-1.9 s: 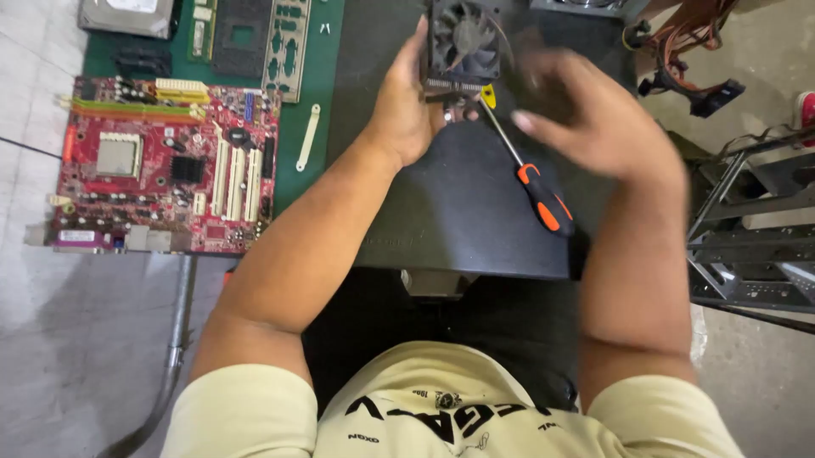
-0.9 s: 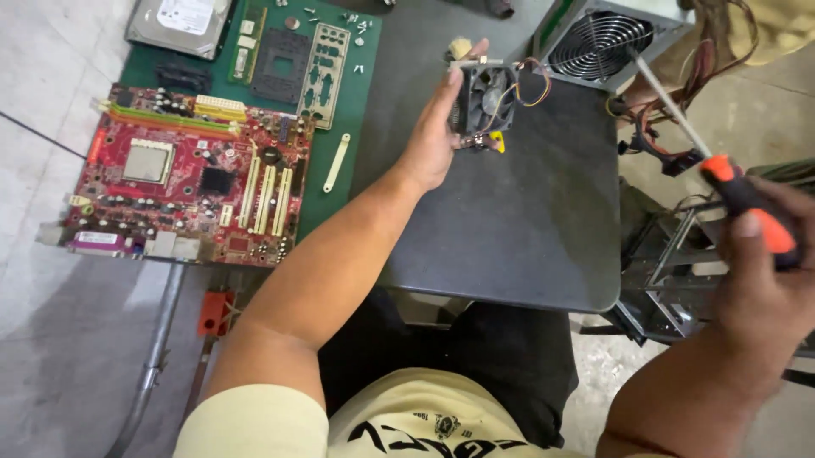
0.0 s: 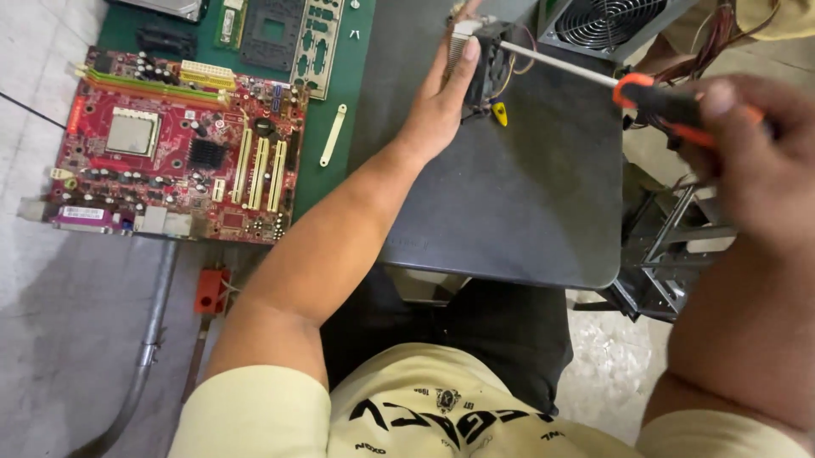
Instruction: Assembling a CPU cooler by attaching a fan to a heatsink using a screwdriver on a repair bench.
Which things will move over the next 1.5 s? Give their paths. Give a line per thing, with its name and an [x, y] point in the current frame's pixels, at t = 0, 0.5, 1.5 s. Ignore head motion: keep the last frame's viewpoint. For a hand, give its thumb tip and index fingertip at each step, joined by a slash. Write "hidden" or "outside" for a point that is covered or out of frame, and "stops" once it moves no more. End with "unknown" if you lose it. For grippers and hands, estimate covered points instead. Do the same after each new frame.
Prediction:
orange and black screwdriver: [629, 88] [660, 69] [658, 24]
left hand: [469, 46]/[472, 4] [497, 65]/outside [483, 54]/[467, 1]
right hand: [714, 90]/[683, 98] [723, 79]/[708, 61] [754, 34]/[739, 13]

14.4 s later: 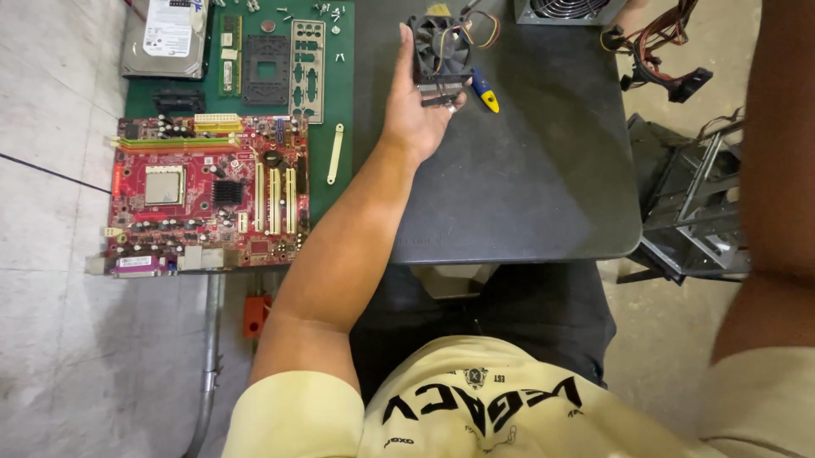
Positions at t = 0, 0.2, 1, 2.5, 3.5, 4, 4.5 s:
black cooler fan: [442, 48] [441, 47] hidden [461, 88] [482, 43] [508, 50] [511, 55]
silver finned heatsink: [439, 79] [437, 79] [445, 83] [430, 67] [444, 40] [439, 48] [448, 59]
left hand: [404, 32]/[449, 42] [404, 29]/[445, 33] [467, 109]/[453, 44] [447, 63]/[448, 46] [441, 44]/[448, 7] [413, 34]/[418, 23] [460, 52]/[461, 45]
right hand: outside/[764, 40] [680, 9]/[692, 49] [533, 71]/[537, 93] [457, 117]/[462, 65] [480, 69]/[487, 12] [546, 36]/[505, 6] [547, 20]/[519, 49]

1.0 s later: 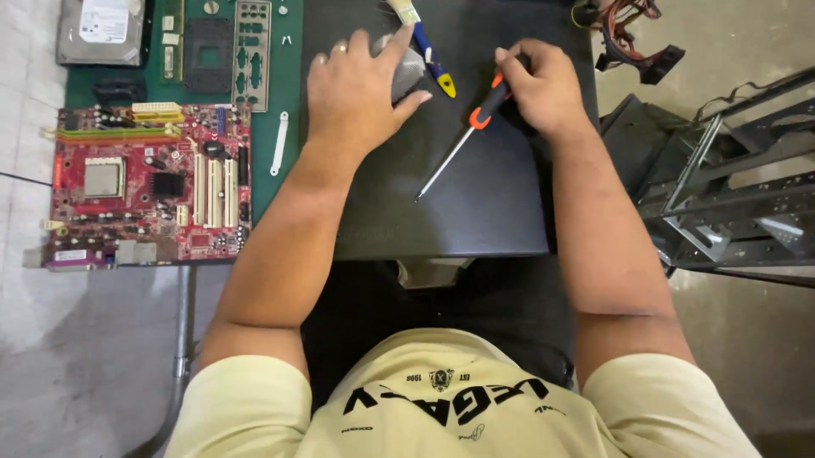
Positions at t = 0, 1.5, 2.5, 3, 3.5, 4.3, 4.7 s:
orange and black screwdriver: [475, 125] [449, 138] stops
black cooler fan: hidden [412, 74] [418, 25] [446, 33] [458, 37] [441, 42] [404, 19]
silver finned heatsink: [400, 69] [375, 52] [378, 23] [382, 31] [392, 43] [382, 41] [347, 33]
left hand: [426, 95]/[405, 26] [389, 48]/[396, 29] [371, 29]/outside [343, 18]/[363, 3] [399, 35]/[409, 27] [410, 48]/[406, 30] [374, 27]/[377, 14]
right hand: [500, 53]/[505, 77] [410, 105]/[413, 49] [416, 54]/outside [481, 16]/outside outside/[467, 30] [486, 11]/[454, 58] [453, 42]/[467, 67]

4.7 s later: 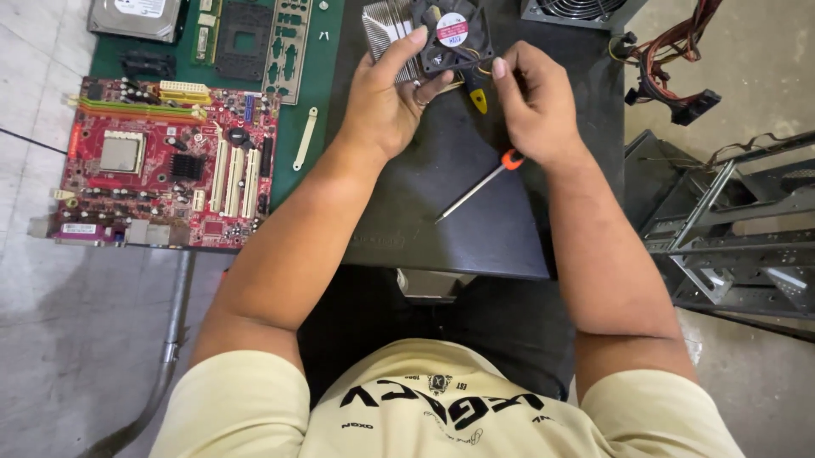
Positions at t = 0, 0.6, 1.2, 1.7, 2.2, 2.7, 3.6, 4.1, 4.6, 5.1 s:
black cooler fan: [452, 32] [454, 36] [460, 39] [456, 35] [460, 35] [469, 34] [494, 68] [490, 67] [506, 77] [502, 80]
silver finned heatsink: [392, 38] [403, 50] [406, 52] [402, 54] [403, 48] [410, 49] [444, 58] [425, 46] [426, 78] [430, 113]
left hand: [421, 36]/[423, 24] [426, 41]/[437, 38] [430, 44]/[436, 36] [422, 42]/[432, 35] [428, 40]/[440, 33] [439, 50]/[447, 30] [471, 73]/[465, 21] [450, 66]/[446, 34] [419, 59]/[452, 41] [443, 55]/[442, 88]
right hand: [498, 61]/[507, 88] [503, 53]/[509, 75] [517, 45]/[505, 70] [492, 62]/[493, 79] [501, 57]/[498, 75] [505, 54]/[503, 69] [472, 89]/[504, 1] [490, 89]/[489, 30] [520, 72]/[471, 56] [510, 77]/[472, 47]

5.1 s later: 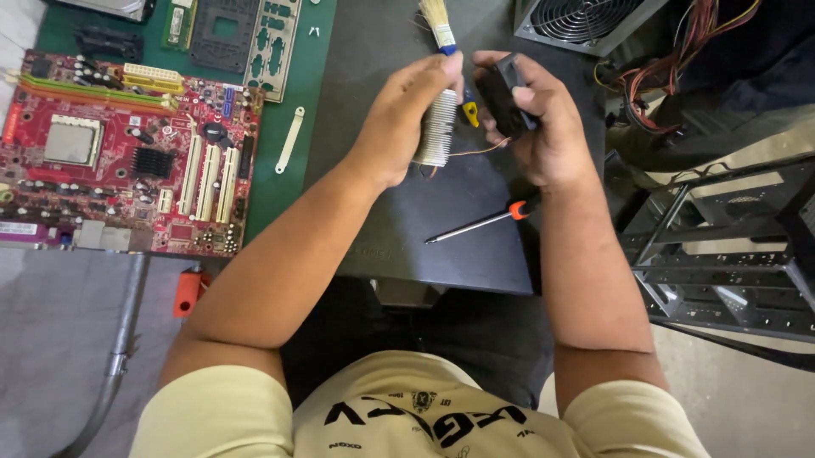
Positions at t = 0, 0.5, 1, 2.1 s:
black cooler fan: [508, 97] [492, 106] [489, 108] [490, 52]
silver finned heatsink: [437, 125] [431, 100] [434, 103] [415, 80]
left hand: [455, 67]/[450, 100] [462, 83]/[467, 77] [463, 78]/[466, 76] [460, 74]/[450, 60]
right hand: [519, 95]/[478, 60] [498, 104]/[460, 77] [491, 104]/[455, 80] [530, 215]/[523, 179]

